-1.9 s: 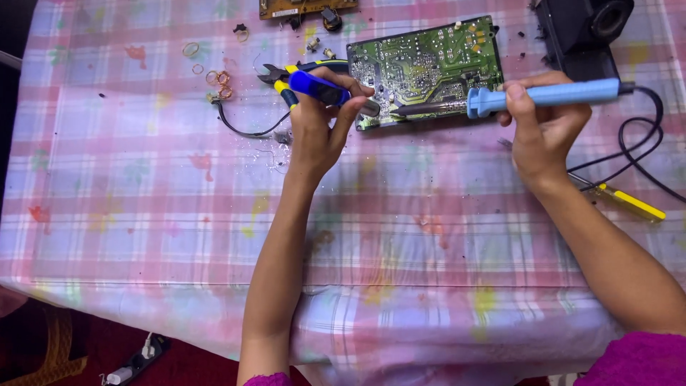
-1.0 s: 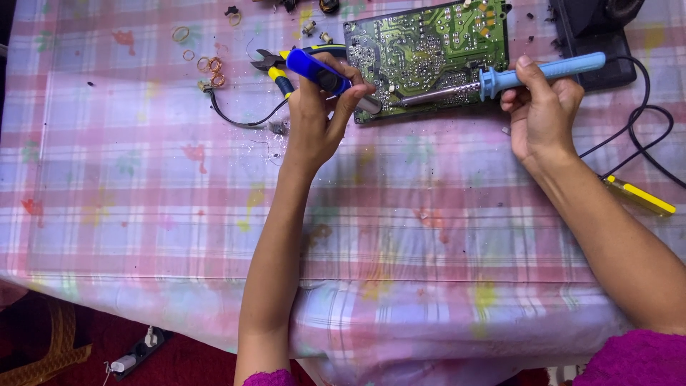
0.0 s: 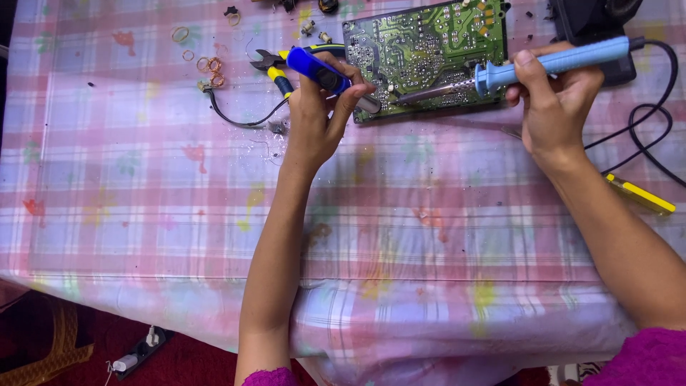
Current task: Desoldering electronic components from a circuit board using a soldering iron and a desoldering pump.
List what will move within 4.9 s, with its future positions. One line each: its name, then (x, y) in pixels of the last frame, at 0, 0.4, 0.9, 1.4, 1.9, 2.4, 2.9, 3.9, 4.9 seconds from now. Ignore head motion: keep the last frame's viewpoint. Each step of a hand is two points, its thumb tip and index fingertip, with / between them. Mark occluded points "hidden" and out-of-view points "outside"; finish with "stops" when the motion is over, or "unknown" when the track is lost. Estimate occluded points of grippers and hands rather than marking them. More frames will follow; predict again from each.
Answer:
light blue soldering iron: (507, 74) (481, 45) (452, 25) (420, 8) (412, 2) (394, 26) (392, 20) (414, 44) (409, 20)
blue and silver desoldering pump: (333, 80) (334, 83) (330, 80) (324, 72) (321, 76) (307, 91) (314, 101) (310, 106) (319, 105)
left hand: (361, 86)/(343, 73) (363, 88)/(345, 76) (355, 84)/(339, 69) (349, 78)/(333, 58) (338, 72)/(325, 58) (316, 81)/(310, 77) (325, 93)/(316, 89) (329, 100)/(311, 94) (340, 108)/(319, 94)
right hand: (520, 53)/(523, 66) (473, 26)/(478, 31) (437, 15)/(444, 14) (400, 6)/outside (391, 8)/outside (372, 34)/(400, 22) (368, 25)/(395, 1) (390, 43)/(413, 35) (385, 22)/(420, 9)

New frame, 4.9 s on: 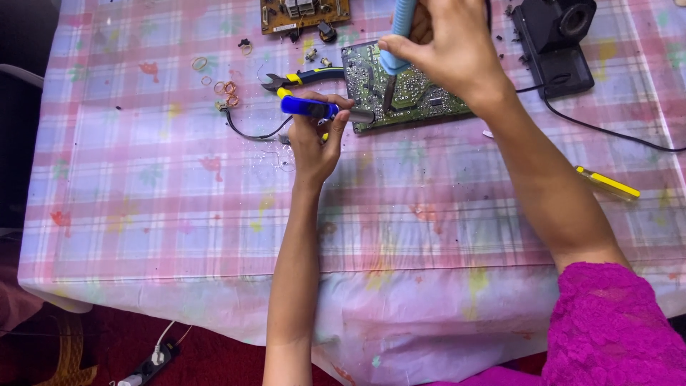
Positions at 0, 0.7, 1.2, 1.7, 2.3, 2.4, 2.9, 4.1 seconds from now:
light blue soldering iron: (398, 41) (488, 99) (487, 92) (488, 91) (486, 80) (480, 63) (431, 36) (432, 44)
left hand: (344, 112)/(327, 101) (347, 112)/(329, 101) (353, 112)/(334, 101) (352, 113)/(334, 101) (353, 112)/(336, 100) (353, 111)/(336, 99) (359, 114)/(342, 100) (360, 110)/(343, 98)
right hand: (379, 43)/(406, 31) (484, 96)/(485, 90) (489, 81)/(490, 83) (490, 81)/(492, 81) (485, 70)/(489, 71) (476, 55)/(482, 54) (421, 33)/(427, 27) (419, 54)/(423, 44)

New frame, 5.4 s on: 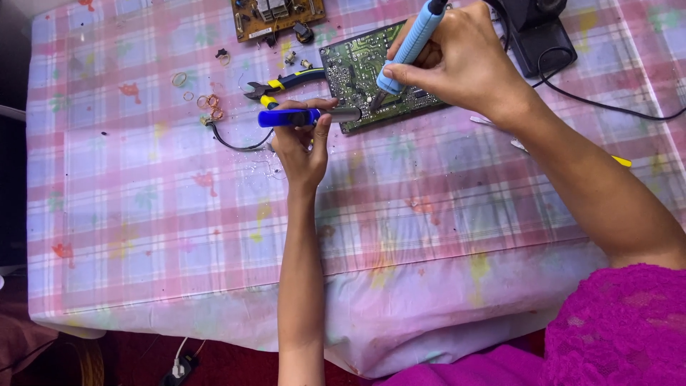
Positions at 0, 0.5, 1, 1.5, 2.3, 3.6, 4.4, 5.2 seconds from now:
light blue soldering iron: (401, 62) (414, 69) (433, 68) (447, 68) (490, 53) (483, 66) (472, 75) (406, 49)
blue and silver desoldering pump: (309, 116) (315, 118) (317, 119) (320, 119) (353, 123) (317, 105) (319, 107) (318, 98)
left hand: (327, 114)/(309, 111) (334, 116)/(314, 111) (335, 118)/(316, 110) (338, 117)/(319, 111) (375, 121)/(358, 111) (336, 104)/(317, 95) (340, 103)/(319, 93) (340, 99)/(321, 91)
right hand: (383, 70)/(394, 62) (397, 71)/(405, 67) (419, 68)/(426, 64) (435, 65)/(442, 59) (490, 43)/(490, 43) (483, 56)/(485, 58) (470, 62)/(475, 65) (390, 50)/(395, 45)

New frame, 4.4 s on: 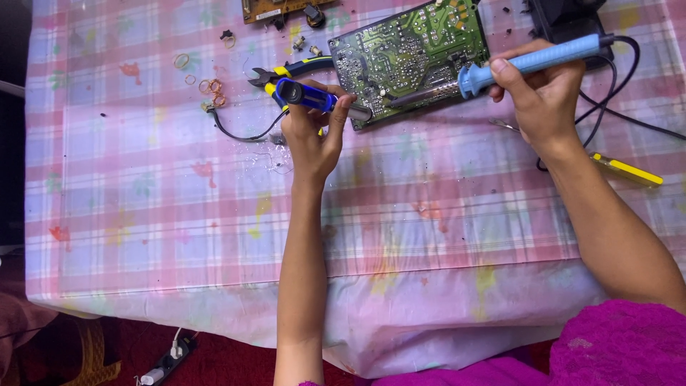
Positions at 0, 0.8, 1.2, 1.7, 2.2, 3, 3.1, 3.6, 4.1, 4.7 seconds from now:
light blue soldering iron: (493, 74) (422, 43) (421, 43) (456, 74) (494, 68) (490, 74) (491, 72) (487, 78) (496, 68) (488, 67)
blue and silver desoldering pump: (324, 102) (322, 92) (323, 94) (262, 107) (288, 145) (285, 123) (276, 120) (312, 103) (320, 98) (318, 95)
left hand: (346, 99)/(324, 87) (347, 94)/(326, 85) (347, 96)/(328, 88) (272, 92)/(253, 86) (295, 164)/(302, 140) (295, 119)/(271, 120) (289, 111)/(259, 100) (345, 102)/(309, 82) (344, 99)/(316, 86) (344, 98)/(316, 84)
right hand: (493, 59)/(498, 63) (405, 43)/(411, 37) (404, 43)/(413, 41) (439, 69)/(448, 67) (489, 59)/(491, 61) (487, 63)/(491, 64) (488, 64)/(492, 63) (485, 71)/(490, 68) (497, 53)/(502, 60) (492, 49)/(500, 62)

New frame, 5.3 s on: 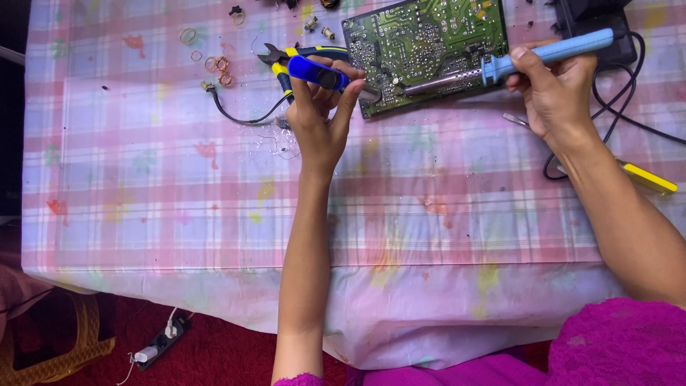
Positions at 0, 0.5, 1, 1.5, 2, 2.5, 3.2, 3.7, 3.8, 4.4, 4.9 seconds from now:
light blue soldering iron: (512, 63) (515, 64) (513, 73) (512, 79) (513, 81) (513, 79) (512, 83) stops
blue and silver desoldering pump: (333, 79) (332, 81) (332, 80) (330, 81) (327, 81) (328, 82) (349, 89) (361, 96) stops
left hand: (359, 83)/(332, 68) (357, 82)/(329, 69) (354, 78)/(326, 66) (351, 77)/(323, 67) (347, 76)/(320, 67) (348, 77)/(322, 67) (375, 96)/(354, 80) (385, 104)/(366, 91) stops
right hand: (513, 49)/(518, 55) (514, 58)/(518, 55) (514, 65)/(516, 62) (512, 75)/(515, 69) (516, 71)/(519, 71) (517, 69)/(520, 70) (513, 80)/(518, 76) (518, 71)/(522, 72) (519, 71)/(522, 72) stops

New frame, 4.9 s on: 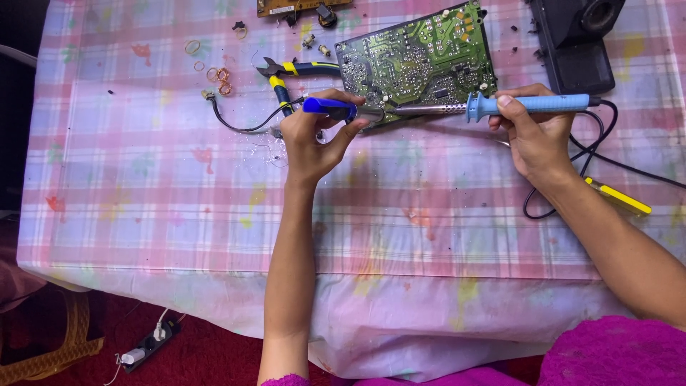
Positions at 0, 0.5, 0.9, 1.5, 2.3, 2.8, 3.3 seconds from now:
light blue soldering iron: (496, 106) (493, 120) (480, 149) (479, 154) (502, 124) (499, 125) (496, 126)
blue and silver desoldering pump: (344, 109) (346, 110) (345, 111) (340, 108) (358, 113) (349, 110) (340, 117)
left hand: (367, 117)/(351, 106) (368, 118)/(350, 105) (367, 117)/(351, 103) (365, 115)/(346, 98) (380, 122)/(364, 105) (373, 113)/(358, 99) (363, 120)/(350, 111)
right hand: (501, 97)/(507, 98) (494, 115)/(496, 112) (478, 153)/(480, 147) (475, 165)/(474, 156) (505, 119)/(506, 118) (501, 123)/(503, 120) (499, 122)/(499, 119)

